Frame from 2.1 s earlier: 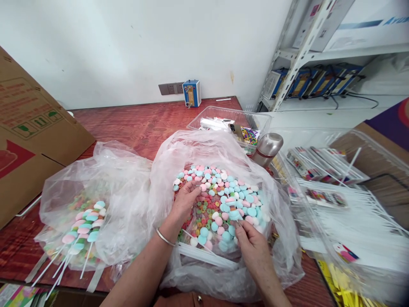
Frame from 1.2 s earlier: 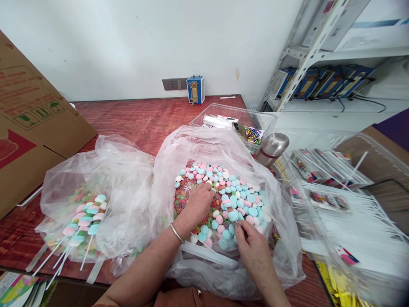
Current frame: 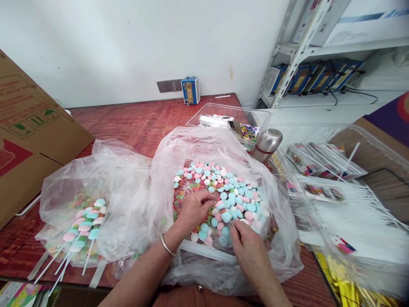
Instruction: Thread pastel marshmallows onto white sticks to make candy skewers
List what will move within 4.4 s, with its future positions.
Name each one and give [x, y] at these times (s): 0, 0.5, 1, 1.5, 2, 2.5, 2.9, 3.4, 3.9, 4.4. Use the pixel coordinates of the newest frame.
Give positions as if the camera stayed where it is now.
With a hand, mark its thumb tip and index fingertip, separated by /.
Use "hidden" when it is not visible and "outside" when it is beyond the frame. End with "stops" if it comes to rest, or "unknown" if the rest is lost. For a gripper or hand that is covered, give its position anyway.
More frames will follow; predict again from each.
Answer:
marshmallow candy skewer: [226, 217] [232, 213] [232, 214] [230, 216] [229, 217] [227, 222] [223, 215] [230, 215] [228, 216] [226, 199]
pale pink marshmallow: hidden hidden hidden hidden hidden [187, 202] [191, 199] [194, 195] [201, 205] [213, 206]
left hand: [216, 201]/[218, 201] [213, 197]/[217, 198] [215, 199]/[217, 197] [221, 201]/[222, 197] [222, 205]/[218, 203] [225, 212]/[221, 213] [190, 201]/[194, 200] [194, 195]/[199, 192] [199, 206]/[207, 205] [215, 207]/[217, 200]
right hand: [232, 225]/[231, 237] [237, 222]/[233, 230] [238, 223]/[233, 228] [236, 226]/[233, 234] [235, 227]/[230, 234] [231, 232]/[227, 239] [226, 223]/[226, 236] [233, 225]/[233, 237] [232, 226]/[232, 238] [219, 210]/[220, 215]

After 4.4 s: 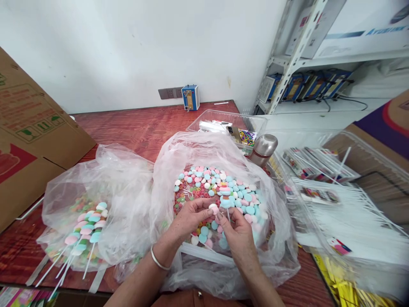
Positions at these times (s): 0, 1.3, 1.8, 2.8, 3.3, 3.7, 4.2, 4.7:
marshmallow candy skewer: [226, 201] [221, 224] [221, 223] [211, 219] [203, 219] [183, 237] [112, 226] [97, 234]
pale pink marshmallow: [213, 208] [209, 199] [212, 201] [201, 198] [198, 201] [177, 213] hidden hidden
left hand: [215, 209]/[217, 203] [213, 204]/[212, 194] [215, 206]/[216, 197] [199, 186]/[204, 196] unknown
right hand: [219, 213]/[220, 218] [225, 236]/[225, 252] [222, 231]/[220, 242] [215, 233]/[212, 238] [210, 231]/[204, 227] [191, 252]/[184, 243] [216, 253]/[211, 255] [210, 248]/[208, 253]

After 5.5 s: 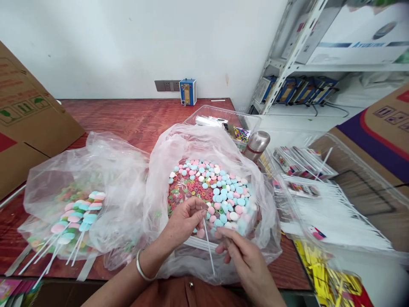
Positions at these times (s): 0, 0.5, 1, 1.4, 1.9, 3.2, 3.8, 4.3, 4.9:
white skewer stick: [208, 245] [225, 203] [225, 205] [223, 208] [226, 204] [218, 221] [219, 208] [214, 208] [214, 211]
white and blue marshmallow: hidden hidden [211, 208] [212, 207] [208, 199] [207, 201] [216, 201] [210, 201] [211, 206]
left hand: [213, 213]/[211, 213] [207, 203]/[207, 207] [209, 208]/[213, 206] [213, 209]/[210, 203] [213, 200]/[209, 197] [208, 206]/[211, 197] [196, 189]/[198, 191] [200, 190]/[202, 188] [203, 196]/[203, 195]
right hand: [223, 242]/[210, 233] [223, 200]/[223, 203] [219, 200]/[220, 201] [217, 207]/[216, 207] [220, 205]/[218, 210] [212, 217]/[207, 227] [222, 213]/[219, 219] [216, 212]/[214, 217] [217, 216]/[214, 218]

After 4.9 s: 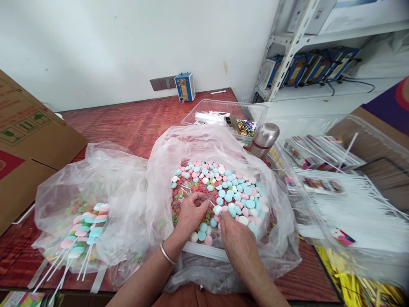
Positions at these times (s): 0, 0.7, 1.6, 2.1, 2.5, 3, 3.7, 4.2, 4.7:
white skewer stick: [221, 216] [224, 212] [225, 211] [223, 212] [224, 213] [225, 213] [239, 204] [228, 190] [228, 195]
white and blue marshmallow: [218, 210] [221, 207] [221, 205] [220, 208] [222, 209] [222, 208] [235, 196] [225, 184] [226, 187]
left hand: [208, 200]/[208, 198] [205, 191]/[207, 192] [208, 196]/[213, 195] [203, 197]/[208, 199] [211, 196]/[213, 193] [218, 201]/[219, 200] [219, 202]/[222, 201] [209, 194]/[209, 189] [207, 193]/[211, 190]
right hand: [224, 220]/[221, 222] [226, 216]/[225, 221] [226, 215]/[224, 220] [226, 217]/[224, 222] [226, 218]/[223, 223] [228, 219]/[221, 219] [235, 203]/[235, 209] [223, 193]/[223, 194] [220, 195]/[224, 198]

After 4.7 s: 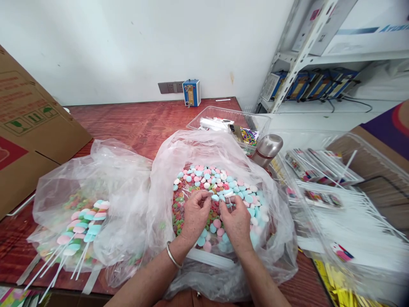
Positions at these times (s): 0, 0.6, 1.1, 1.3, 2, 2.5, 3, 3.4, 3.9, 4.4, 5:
white skewer stick: [230, 201] [230, 203] [231, 204] [231, 205] [225, 229] [224, 228] [225, 223] [227, 210] [233, 227] [232, 231] [230, 231]
white and blue marshmallow: [228, 194] [228, 195] [229, 196] [230, 197] [221, 225] [220, 222] [221, 216] [223, 205] [230, 222] [228, 226] [227, 226]
blue marshmallow: [215, 197] [217, 201] [221, 202] [219, 206] [211, 197] [211, 198] [214, 201] [218, 194] [221, 210] [219, 215] [219, 215]
left hand: [210, 198]/[213, 195] [219, 205]/[214, 196] [223, 211]/[221, 192] [224, 213]/[223, 201] [213, 203]/[212, 193] [213, 205]/[213, 195] [216, 207]/[217, 196] [199, 203]/[206, 190] [199, 208]/[202, 209] [206, 206]/[208, 207] [215, 211]/[216, 207]
right hand: [222, 201]/[226, 204] [223, 202]/[225, 204] [221, 203]/[224, 205] [220, 205]/[220, 204] [222, 230]/[224, 247] [221, 227]/[219, 240] [222, 221]/[218, 233] [226, 212]/[223, 222] [233, 228]/[232, 238] [233, 234]/[234, 245] [232, 234]/[231, 247]

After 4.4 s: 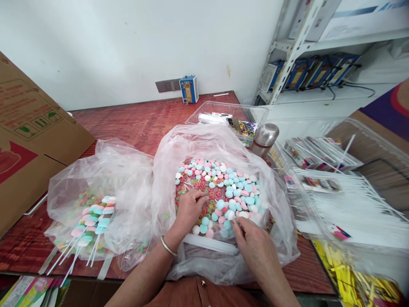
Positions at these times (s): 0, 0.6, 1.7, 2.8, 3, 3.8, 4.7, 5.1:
white skewer stick: [233, 218] [231, 219] [234, 217] [222, 201] [217, 170] [221, 184] [228, 191] [230, 207]
white and blue marshmallow: [229, 214] [228, 214] [231, 212] [219, 197] [214, 166] [218, 178] [226, 184] [227, 203]
blue marshmallow: [220, 205] [220, 204] [223, 202] [214, 190] [210, 159] [215, 169] [223, 174] [221, 191]
left hand: [207, 196]/[209, 198] [216, 200]/[217, 197] [219, 200]/[219, 194] [208, 181]/[215, 186] [203, 174]/[206, 173] [213, 189]/[213, 187] [217, 192]/[213, 189] [211, 186]/[206, 182]
right hand: [234, 221]/[235, 231] [233, 221]/[232, 232] [235, 219]/[234, 229] [223, 201]/[221, 210] [216, 176]/[214, 178] [216, 183]/[221, 189] [217, 190]/[217, 191] [225, 207]/[226, 221]

